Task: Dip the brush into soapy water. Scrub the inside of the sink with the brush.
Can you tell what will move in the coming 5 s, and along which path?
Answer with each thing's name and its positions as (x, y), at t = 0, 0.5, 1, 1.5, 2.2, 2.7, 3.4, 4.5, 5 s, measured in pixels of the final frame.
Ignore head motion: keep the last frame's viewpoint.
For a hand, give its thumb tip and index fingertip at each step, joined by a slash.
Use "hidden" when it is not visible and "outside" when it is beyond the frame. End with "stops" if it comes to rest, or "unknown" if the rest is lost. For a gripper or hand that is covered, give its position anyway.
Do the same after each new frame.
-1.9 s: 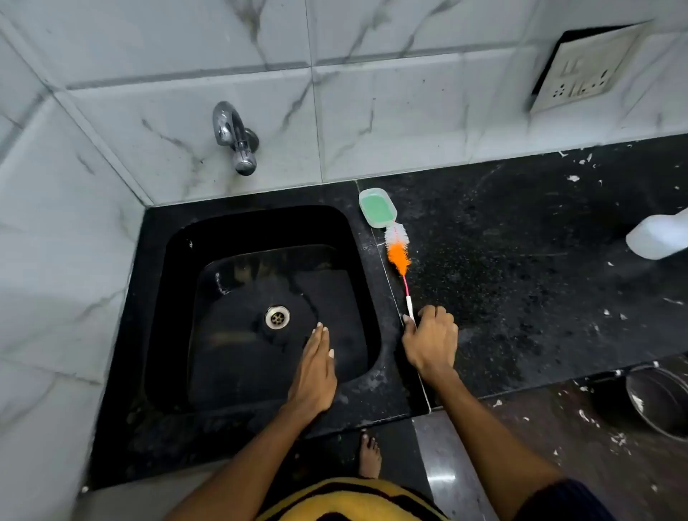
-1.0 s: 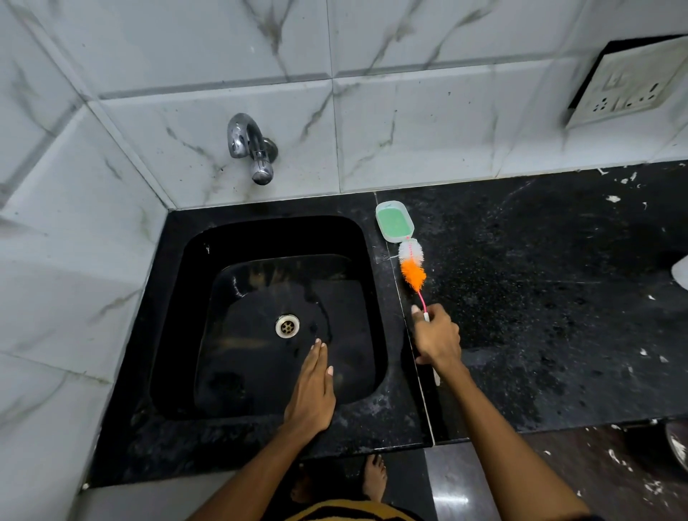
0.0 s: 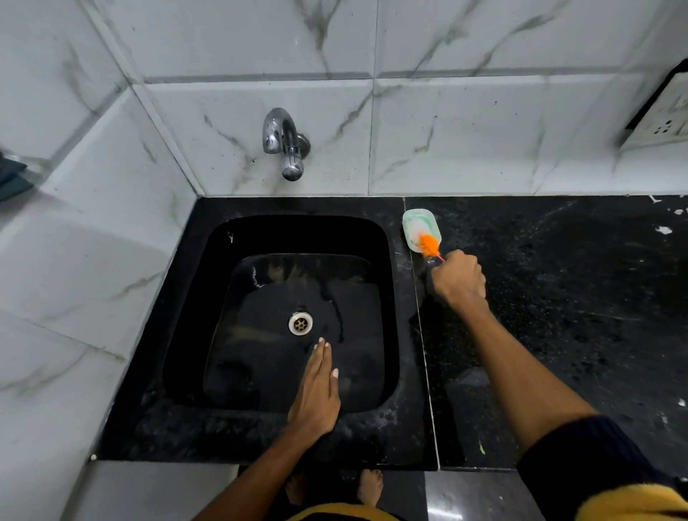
orange and white bottle brush: (437, 256) (434, 251) (434, 248) (435, 250) (434, 249) (434, 248) (437, 254) (224, 289) (235, 275)
left hand: (334, 368)/(325, 342) (335, 368)/(325, 341) (336, 369)/(326, 340) (337, 369)/(326, 341) (337, 369)/(324, 340) (337, 369)/(324, 340) (330, 365)/(316, 339) (194, 354)/(180, 316) (194, 348)/(181, 311)
right hand: (441, 269)/(445, 271) (440, 263)/(446, 263) (438, 256)/(449, 257) (439, 256)/(445, 263) (442, 258)/(429, 263) (436, 255)/(442, 261) (438, 265)/(441, 269) (226, 288)/(235, 308) (236, 278)/(246, 292)

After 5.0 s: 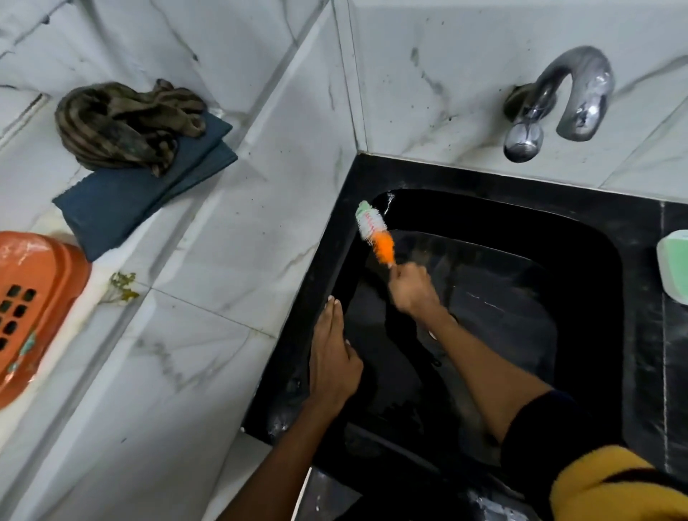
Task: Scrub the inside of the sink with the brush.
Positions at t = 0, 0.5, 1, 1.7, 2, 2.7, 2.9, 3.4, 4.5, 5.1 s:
orange and white bottle brush: (390, 263) (383, 273) (396, 289) (421, 242) (411, 246) (488, 256) (510, 264) (567, 288) (663, 309) (669, 349)
left hand: (342, 345)/(333, 300) (343, 335)/(334, 291) (333, 336)/(321, 297) (357, 298)/(346, 255) (359, 291)/(349, 251) (395, 299)/(387, 261) (421, 334)/(413, 292) (446, 386)/(435, 340) (447, 396)/(434, 351) (450, 398)/(437, 352)
right hand: (392, 268)/(399, 287) (385, 278)/(392, 292) (398, 292)/(403, 312) (422, 253)/(418, 256) (411, 257)/(408, 259) (489, 265)/(482, 271) (510, 270)/(501, 277) (562, 293)/(555, 301) (663, 331)/(656, 330) outside

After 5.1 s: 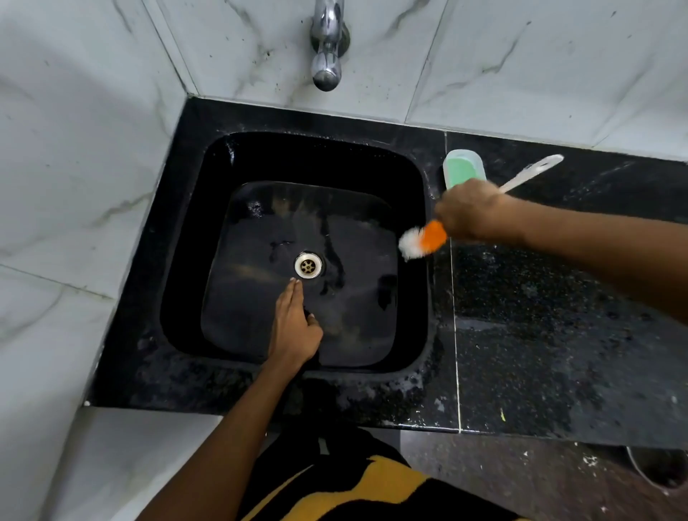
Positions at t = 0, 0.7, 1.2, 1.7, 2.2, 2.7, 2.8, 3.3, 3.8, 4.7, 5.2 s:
orange and white bottle brush: (442, 229) (436, 295) (333, 352) (286, 352) (217, 340) (220, 227) (208, 279) (205, 256) (230, 254) (228, 199) (222, 264)
left hand: (309, 314)/(293, 279) (310, 317)/(295, 282) (284, 338)/(291, 321) (242, 338)/(243, 314) (181, 354)/(168, 332) (187, 342)/(172, 317) (180, 338)/(176, 320) (175, 337)/(169, 310) (178, 266)/(181, 235) (166, 260)/(177, 231) (164, 263)/(176, 232)
right hand: (459, 215)/(457, 215) (446, 285)/(440, 280) (338, 340)/(346, 346) (289, 349)/(294, 352) (229, 344)/(232, 344) (194, 220)/(198, 217) (158, 288)/(166, 284) (165, 258)/(168, 260) (196, 257)/(201, 253) (201, 197)/(202, 197) (188, 280)/(190, 277)

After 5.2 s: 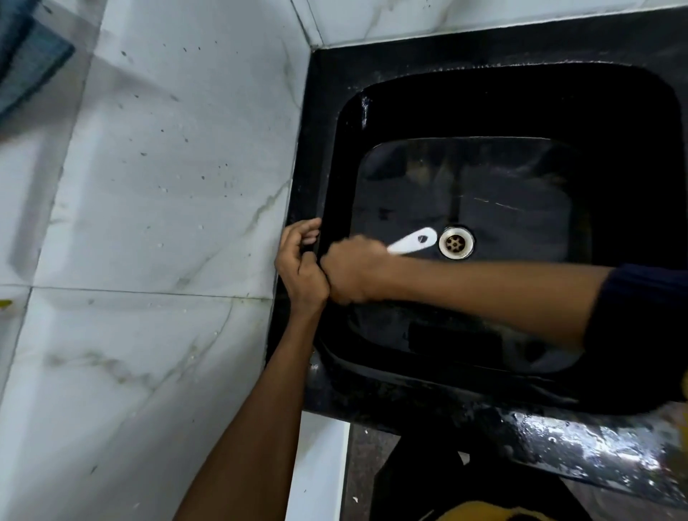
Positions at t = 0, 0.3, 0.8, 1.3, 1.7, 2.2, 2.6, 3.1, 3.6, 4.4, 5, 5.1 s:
orange and white bottle brush: (371, 258) (388, 170) (366, 176) (444, 127) (419, 104) (463, 135) (460, 129) (472, 114) (517, 108) (571, 113) (573, 105) (555, 83)
left hand: (311, 261)/(320, 224) (308, 260)/(317, 225) (313, 255)/(323, 221) (327, 214)/(340, 186) (333, 213)/(344, 188) (337, 210)/(345, 184) (339, 209)/(345, 183) (341, 209)/(346, 180) (384, 234)/(385, 204) (493, 315)/(492, 282) (531, 328)/(532, 296) (528, 329)/(529, 297)
right hand: (338, 280)/(338, 274) (363, 171)/(364, 160) (365, 177)/(377, 170) (444, 129)/(452, 130) (409, 108)/(409, 108) (470, 138)/(482, 136) (455, 133)/(460, 138) (474, 121)/(470, 131) (521, 115)/(517, 127) (573, 114)/(576, 127) (577, 101)/(579, 110) (561, 86)/(560, 101)

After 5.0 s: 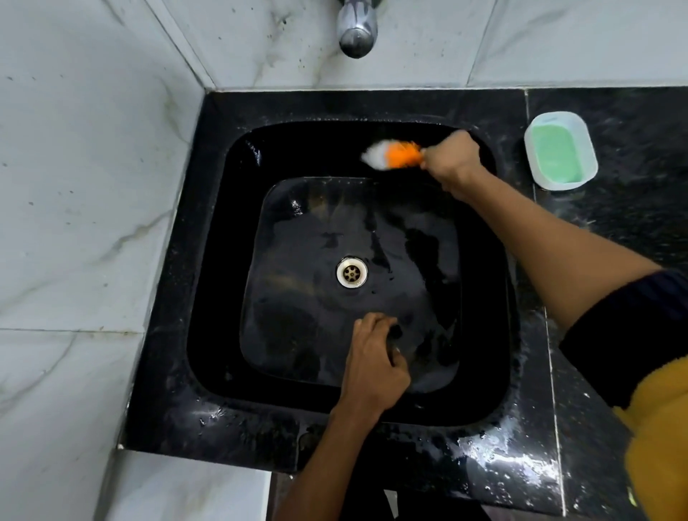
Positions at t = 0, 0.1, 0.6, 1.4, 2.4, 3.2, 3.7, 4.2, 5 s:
orange and white bottle brush: (423, 156) (405, 138) (466, 162) (471, 177) (468, 277) (483, 207) (500, 254) (491, 327) (370, 383)
left hand: (395, 350)/(397, 320) (394, 351)/(396, 321) (391, 350)/(392, 321) (390, 350)/(390, 319) (393, 351)/(388, 320) (401, 353)/(394, 325) (402, 354)/(396, 325) (400, 359)/(398, 343) (292, 355)/(294, 370)
right hand: (423, 153)/(428, 161) (409, 140)/(412, 152) (463, 132)/(463, 127) (473, 161)/(468, 156) (474, 268)/(476, 266) (494, 202)/(498, 200) (521, 244)/(518, 240) (494, 320)/(496, 316) (348, 411)/(342, 402)

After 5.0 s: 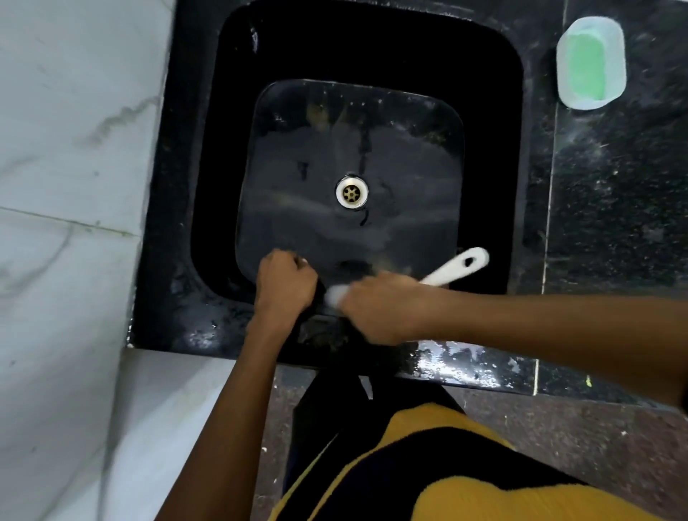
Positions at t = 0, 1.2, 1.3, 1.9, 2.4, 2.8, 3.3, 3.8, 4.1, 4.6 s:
orange and white bottle brush: (382, 290) (318, 224) (335, 158) (324, 195) (321, 185) (313, 143) (322, 123) (425, 119) (332, 161) (342, 115)
left hand: (300, 266)/(302, 280) (238, 252)/(239, 234) (240, 255)/(235, 228) (244, 252)/(219, 204) (248, 257)/(215, 201) stops
right hand: (361, 313)/(353, 307) (325, 229)/(332, 229) (345, 173)/(348, 172) (334, 208)/(342, 210) (329, 196)/(340, 197) (322, 151)/(331, 152) (333, 132)/(336, 135) (434, 131)/(442, 130) (342, 165)/(347, 164) (351, 126)/(356, 124)

